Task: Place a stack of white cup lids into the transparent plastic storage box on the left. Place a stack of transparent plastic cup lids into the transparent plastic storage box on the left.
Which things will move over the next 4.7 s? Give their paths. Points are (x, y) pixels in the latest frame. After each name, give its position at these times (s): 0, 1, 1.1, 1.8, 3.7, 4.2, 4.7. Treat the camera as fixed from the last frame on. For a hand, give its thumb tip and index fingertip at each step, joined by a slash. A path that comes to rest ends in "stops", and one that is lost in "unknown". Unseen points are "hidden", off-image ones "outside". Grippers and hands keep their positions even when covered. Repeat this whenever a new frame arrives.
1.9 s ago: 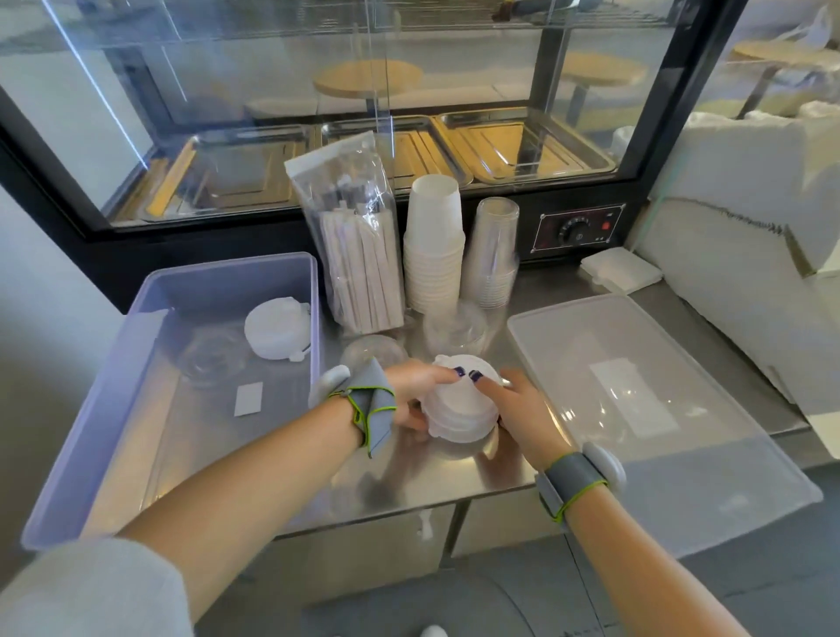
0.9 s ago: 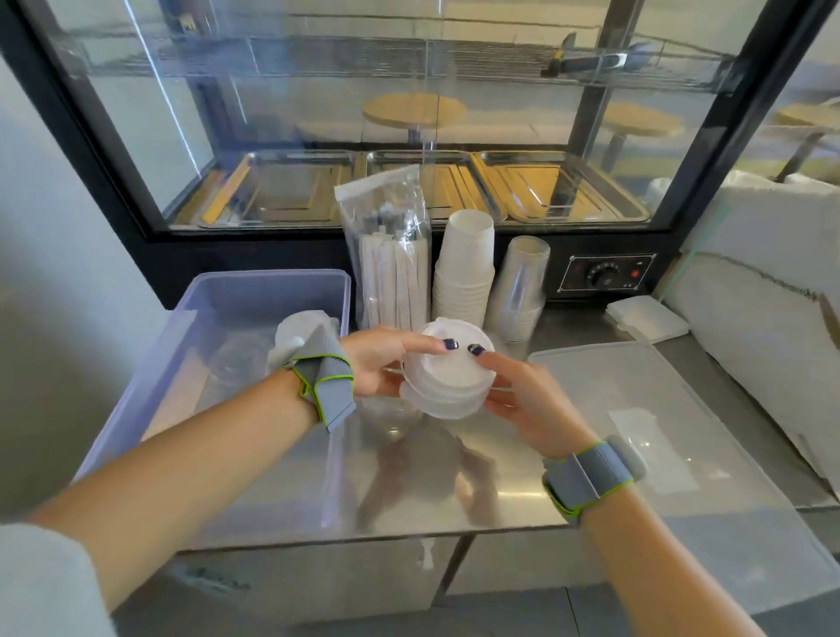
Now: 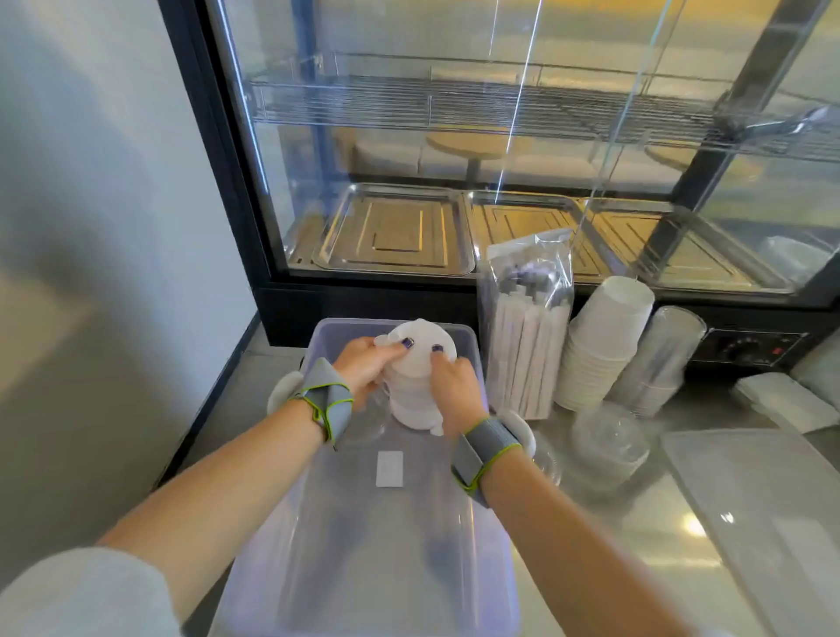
stack of white cup lids: (419, 356) (440, 373) (441, 373) (438, 370) (430, 377) stops
stack of clear cup lids: (539, 462) (539, 462) (539, 462) (539, 462) (539, 462) (542, 478) (565, 459)
left hand: (410, 345)/(412, 346) (444, 360)/(419, 358) (445, 357)/(418, 357) (443, 353)/(416, 357) unknown
right hand: (436, 342)/(440, 361) (456, 370)/(463, 394) (456, 369)/(463, 396) (445, 361)/(457, 387) (554, 453)/(558, 458) (550, 467)/(574, 476) (586, 456)/(605, 451)

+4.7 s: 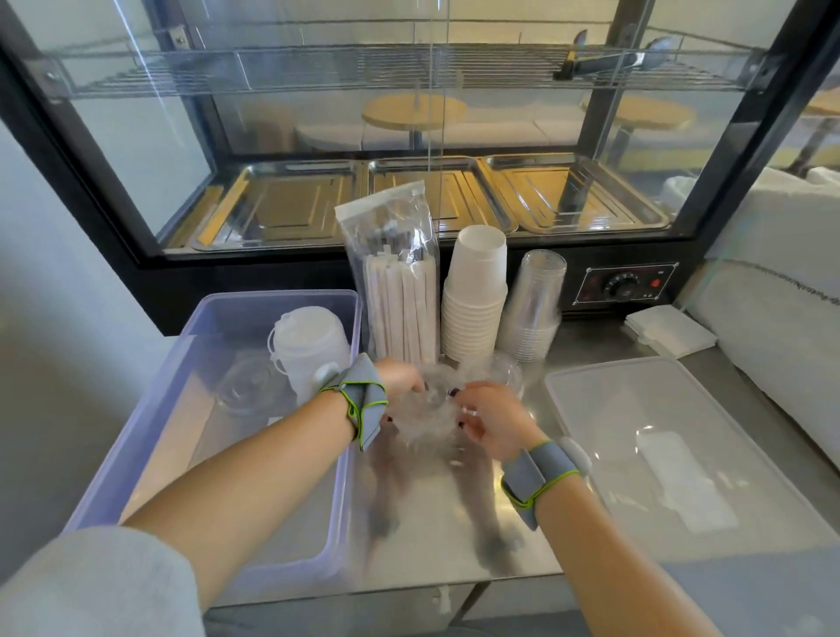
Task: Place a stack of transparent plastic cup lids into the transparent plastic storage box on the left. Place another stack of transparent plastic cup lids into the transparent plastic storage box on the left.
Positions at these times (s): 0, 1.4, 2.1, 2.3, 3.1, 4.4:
stack of clear cup lids: (428, 405) (225, 363) (237, 375) (240, 375) (246, 373) (249, 371)
left hand: (423, 389)/(423, 393) (210, 390)/(186, 384) (228, 398)/(220, 391) (239, 395)/(240, 390) (234, 385)/(239, 388) (216, 360)/(215, 353)
right hand: (451, 399)/(459, 392) (233, 331)/(229, 341) (237, 344)/(236, 351) (239, 342)/(230, 351) (254, 347)/(235, 352) (244, 319)/(239, 305)

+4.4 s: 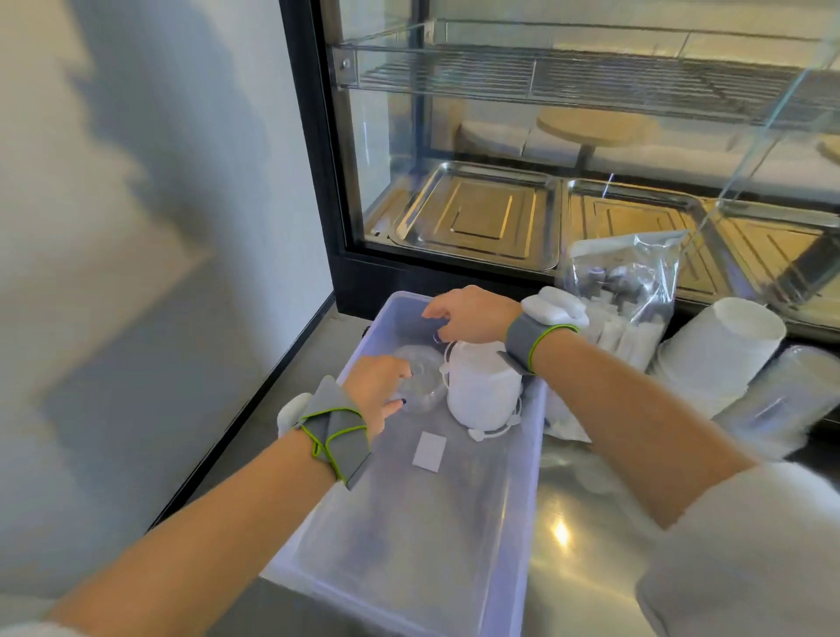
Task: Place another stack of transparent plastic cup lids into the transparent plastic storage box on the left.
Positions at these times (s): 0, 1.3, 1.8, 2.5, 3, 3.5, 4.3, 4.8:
stack of clear cup lids: hidden (720, 494) (725, 520) (702, 460) (518, 373) (412, 347) (408, 347) (409, 355)
left hand: (409, 370)/(413, 365) (697, 490)/(689, 478) (675, 478)/(685, 486) (630, 405)/(642, 414) (464, 355)/(470, 356) (382, 361)/(382, 351) (405, 360)/(398, 374) (406, 367)/(405, 382)
right hand: (437, 331)/(428, 313) (710, 486)/(717, 478) (711, 501)/(720, 491) (701, 427)/(710, 417) (538, 354)/(537, 341) (437, 318)/(427, 307) (420, 325)/(403, 325) (416, 333)/(395, 332)

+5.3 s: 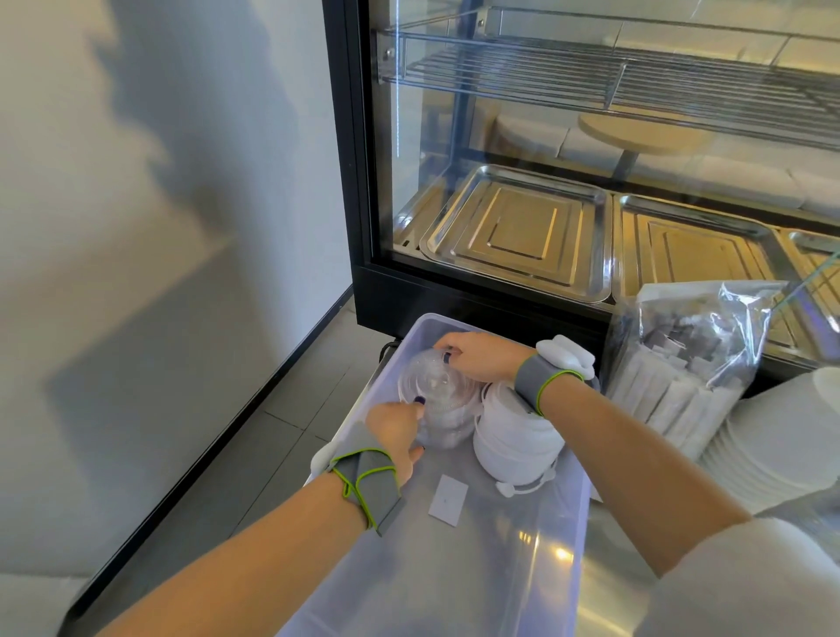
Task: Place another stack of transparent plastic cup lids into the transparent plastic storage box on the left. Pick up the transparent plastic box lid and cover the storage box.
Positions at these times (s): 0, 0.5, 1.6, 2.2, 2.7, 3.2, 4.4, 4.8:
left hand: (423, 408)/(422, 409) (425, 406)/(413, 409) (430, 422)/(429, 419) (434, 420)/(426, 412) (431, 407)/(401, 390) (474, 394)/(485, 406) outside outside
right hand: (444, 354)/(431, 348) (460, 379)/(435, 339) (466, 376)/(464, 371) (475, 364)/(470, 361) (488, 351)/(491, 349) (595, 399)/(573, 383) outside outside

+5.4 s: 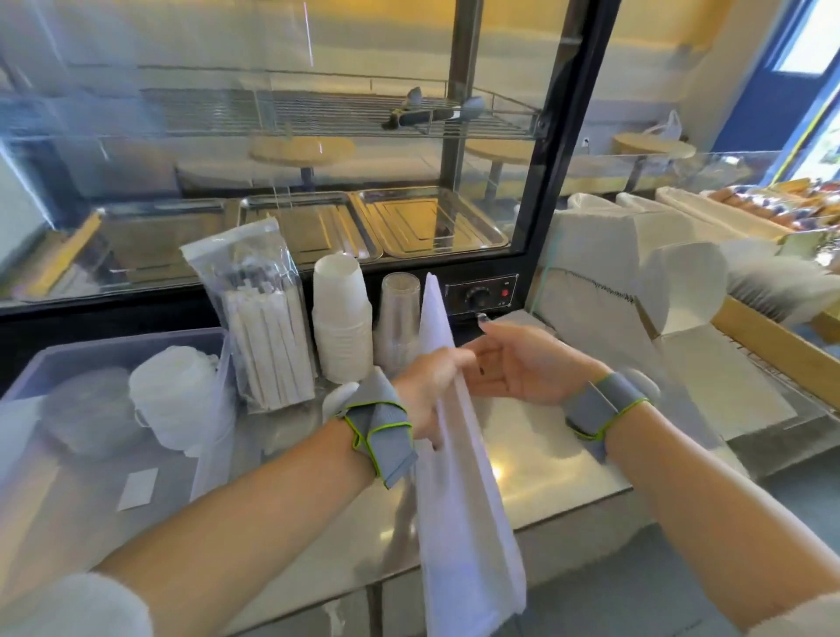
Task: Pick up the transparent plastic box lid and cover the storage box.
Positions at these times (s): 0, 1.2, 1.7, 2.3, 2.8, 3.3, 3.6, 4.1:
translucent plastic box lid: (459, 453) (44, 489) (15, 481) (63, 480) (43, 474) (60, 467) (61, 465) (37, 479)
left hand: (478, 378)/(475, 375) outside outside outside/(2, 454) outside/(9, 377) (16, 357)/(26, 358) (5, 347)/(24, 366) outside
right hand: (472, 323)/(453, 360) (240, 322)/(244, 351) (198, 358)/(215, 366) (205, 358)/(229, 373) (184, 331)/(207, 341) (199, 331)/(191, 347) (191, 323)/(207, 341) (193, 376)/(209, 390)

